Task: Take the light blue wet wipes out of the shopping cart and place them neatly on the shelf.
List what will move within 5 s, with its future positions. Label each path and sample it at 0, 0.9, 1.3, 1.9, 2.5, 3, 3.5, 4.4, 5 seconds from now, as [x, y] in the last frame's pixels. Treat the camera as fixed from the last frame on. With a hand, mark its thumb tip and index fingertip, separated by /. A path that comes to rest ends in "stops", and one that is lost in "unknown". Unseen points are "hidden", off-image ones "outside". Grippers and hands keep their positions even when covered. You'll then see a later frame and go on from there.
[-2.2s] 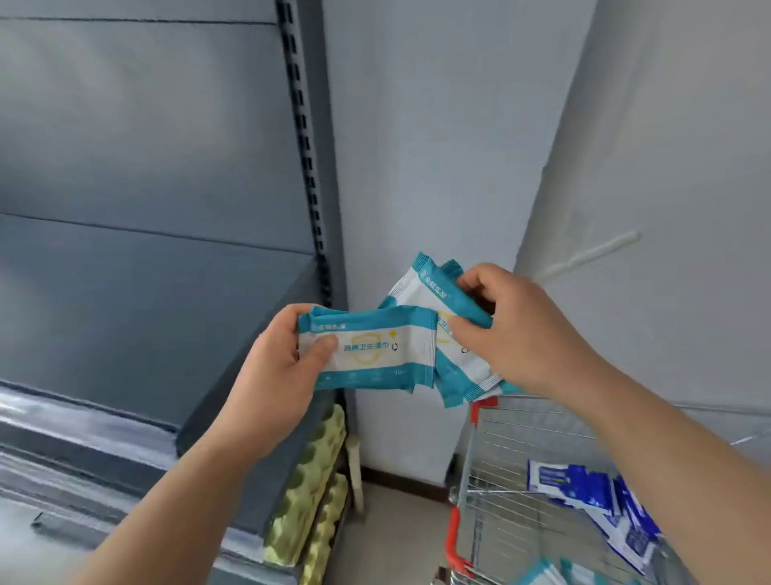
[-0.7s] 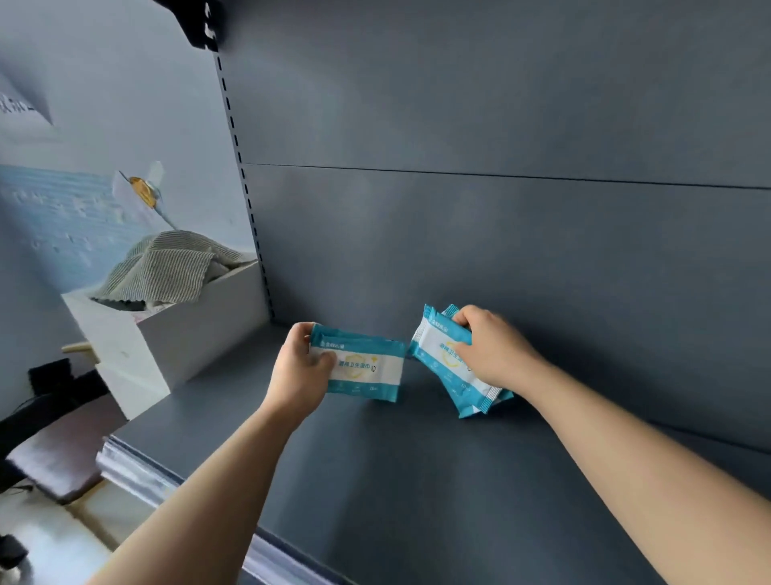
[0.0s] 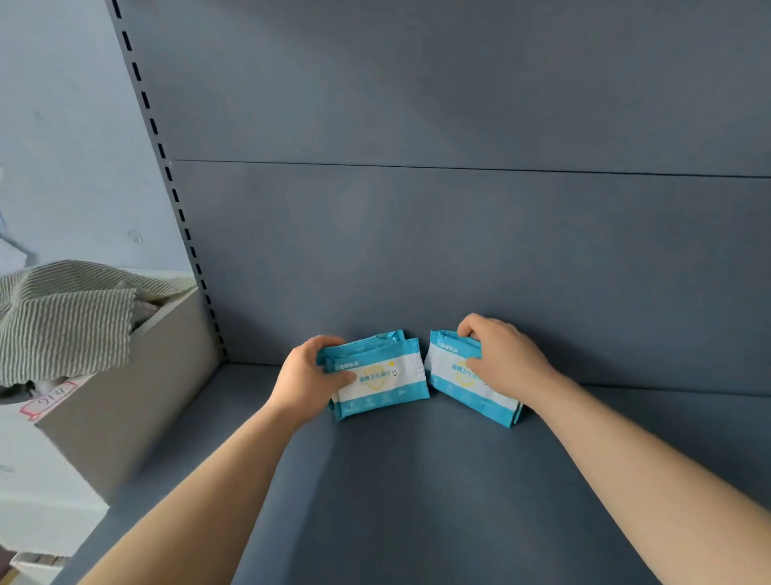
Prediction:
bunch of light blue wet wipe packs: [376, 375] [357, 376] [359, 348] [405, 416] [409, 411] [402, 397] [400, 403] [383, 381] [404, 400]
bunch of light blue wet wipe packs: [475, 376] [446, 401] [447, 406] [468, 402] [469, 396] [447, 374] [407, 365] [386, 342] [416, 348]
left hand: [352, 374]/[346, 345] [346, 348]/[361, 358] [348, 357]/[356, 334] [386, 404]/[387, 393] [387, 395]/[385, 385] [387, 385]/[379, 356] [392, 418]/[375, 343] [378, 392]/[349, 362] [633, 469]/[614, 443]
right hand: [471, 358]/[462, 337] [421, 364]/[428, 348] [426, 343]/[426, 340] [481, 428]/[490, 384] [500, 389]/[511, 398] [433, 400]/[436, 363] [433, 411]/[417, 369] [421, 394]/[434, 366] [719, 481]/[706, 431]

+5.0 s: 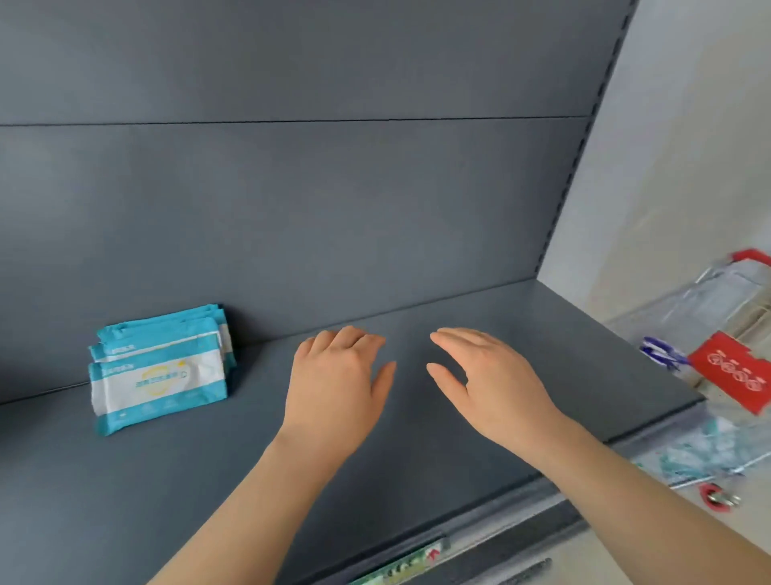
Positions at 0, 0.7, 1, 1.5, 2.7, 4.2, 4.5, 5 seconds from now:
bunch of light blue wet wipe packs: hidden hidden hidden [729, 397] [641, 452] [675, 349] [705, 299] [717, 289]
bunch of light blue wet wipe packs: hidden hidden hidden hidden [670, 456] [704, 341] [732, 284] [744, 249]
left hand: [383, 371]/[373, 355] outside outside [719, 365]/[707, 364] [641, 437]/[638, 433] [657, 335]/[654, 335] [672, 288]/[676, 290] [691, 270]/[693, 275]
right hand: [429, 357]/[427, 324] outside outside outside/[767, 365] [682, 439]/[682, 448] [710, 330]/[717, 330] [732, 272]/[737, 269] [737, 229]/[732, 225]

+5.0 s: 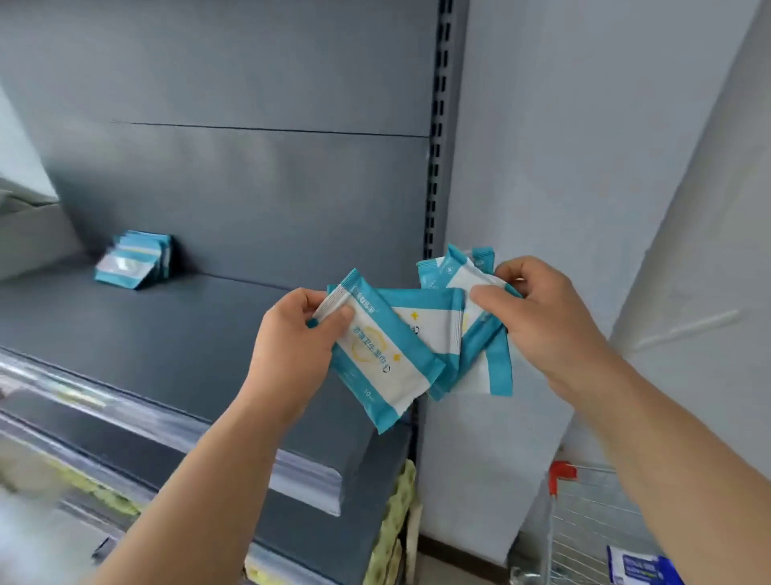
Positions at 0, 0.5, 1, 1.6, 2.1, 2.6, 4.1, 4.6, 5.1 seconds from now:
bunch of light blue wet wipe packs: [383, 345] [5, 339] [28, 292] [36, 271] [47, 260] [86, 261] [72, 253] [72, 257] [58, 253]
bunch of light blue wet wipe packs: [470, 320] [98, 313] [114, 287] [125, 302] [125, 302] [125, 302] [96, 264] [96, 268] [81, 277]
left hand: [343, 303]/[343, 310] outside outside [37, 246]/[42, 251] [52, 253]/[64, 252] [89, 268]/[96, 262] [85, 266]/[92, 259] [87, 265]/[93, 262] [73, 265]/[90, 261]
right hand: [474, 291]/[482, 285] [98, 282]/[108, 278] [127, 268]/[128, 260] [98, 270]/[96, 257] [78, 261]/[79, 257] [135, 275]/[167, 256] [118, 265]/[125, 249] [115, 267]/[127, 257] [90, 272]/[109, 258]

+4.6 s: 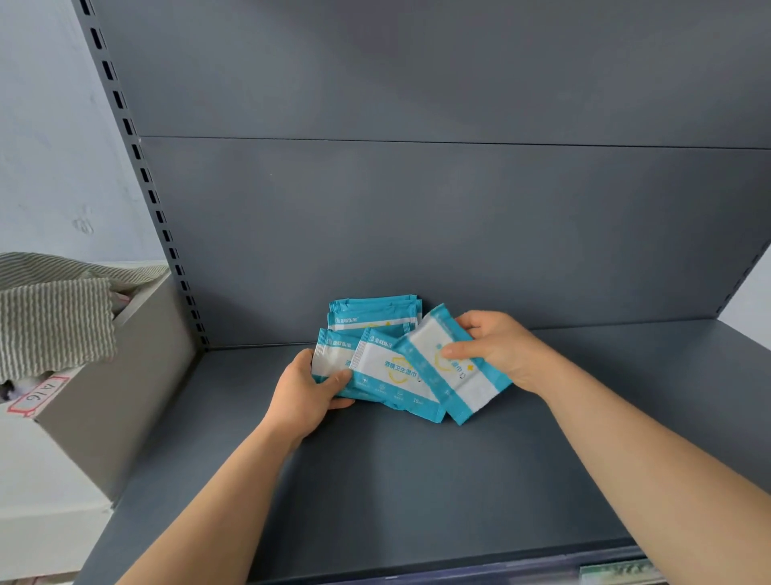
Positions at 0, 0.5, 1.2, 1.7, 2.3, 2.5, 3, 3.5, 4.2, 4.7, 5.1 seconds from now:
bunch of light blue wet wipe packs: [340, 362] [345, 362] [377, 338] [377, 335] [377, 337] [377, 338] [374, 350] stops
bunch of light blue wet wipe packs: [434, 368] [405, 388] [383, 365] [381, 371] [378, 366] [379, 369] [374, 391] stops
left hand: [348, 367]/[338, 360] [375, 373]/[344, 359] [355, 381]/[340, 348] [372, 404]/[347, 337] [361, 369]/[329, 317] [358, 359]/[319, 311] [557, 397]/[546, 381] outside outside outside outside
right hand: [444, 358]/[443, 338] [388, 377]/[386, 347] [405, 376]/[417, 330] [402, 400]/[410, 354] [401, 370]/[410, 305] [405, 358]/[421, 299] [616, 397]/[617, 359] outside outside outside outside

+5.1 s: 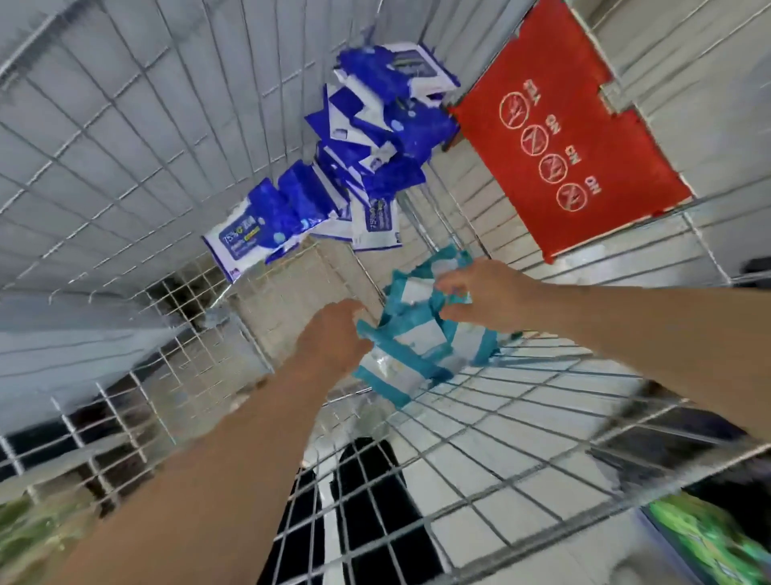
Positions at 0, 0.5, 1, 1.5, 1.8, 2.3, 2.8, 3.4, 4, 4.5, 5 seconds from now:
bunch of light blue wet wipe packs: [395, 364] [411, 356] [389, 339] [379, 337] [358, 308] [101, 226] hidden hidden hidden hidden hidden
bunch of light blue wet wipe packs: [467, 335] [470, 321] [462, 328] [456, 329] [450, 293] [421, 162] hidden hidden hidden hidden hidden
left hand: [368, 340]/[358, 303] [396, 347]/[391, 331] [368, 330]/[367, 317] [354, 325]/[355, 300] [338, 301]/[335, 275] [73, 237]/[28, 163] unknown
right hand: [440, 308]/[436, 284] [476, 304]/[455, 271] [472, 308]/[461, 291] [451, 304]/[445, 293] [460, 266]/[451, 255] [485, 119]/[453, 77] unknown

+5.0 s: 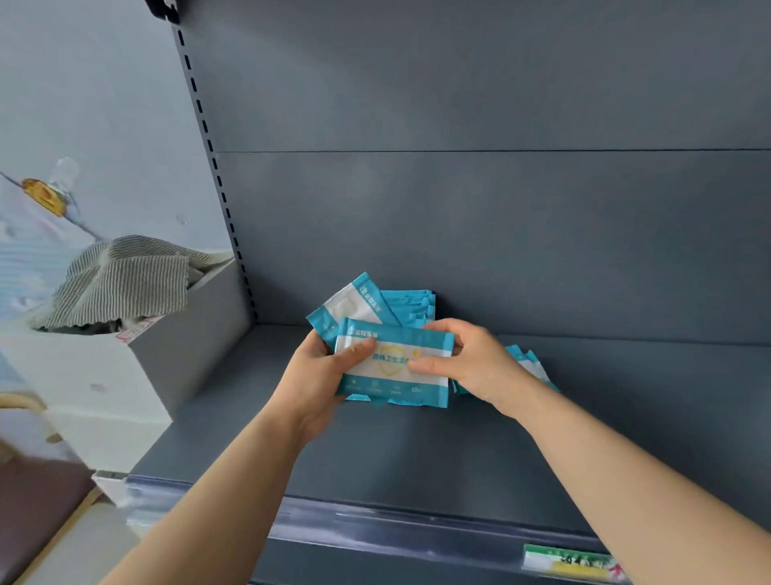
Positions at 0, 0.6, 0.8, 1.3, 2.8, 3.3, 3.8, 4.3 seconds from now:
bunch of light blue wet wipe packs: [384, 356] [392, 345] [389, 357] [378, 376] [352, 348] [372, 338] [365, 339] [388, 332]
bunch of light blue wet wipe packs: [526, 367] [526, 367] [526, 367] [489, 375] [411, 372] [397, 382] [382, 379] [379, 382]
left hand: [373, 341]/[368, 326] [334, 353]/[339, 344] [361, 349]/[355, 352] [354, 371]/[347, 363] [350, 359]/[329, 341] [349, 356]/[342, 362] [357, 379]/[351, 356] [362, 378]/[350, 342]
right hand: [403, 364]/[414, 335] [434, 350]/[438, 343] [415, 359]/[419, 351] [497, 374]/[487, 331] [427, 375]/[425, 339] [419, 389]/[432, 348] [402, 389]/[428, 343] [402, 387]/[409, 359]

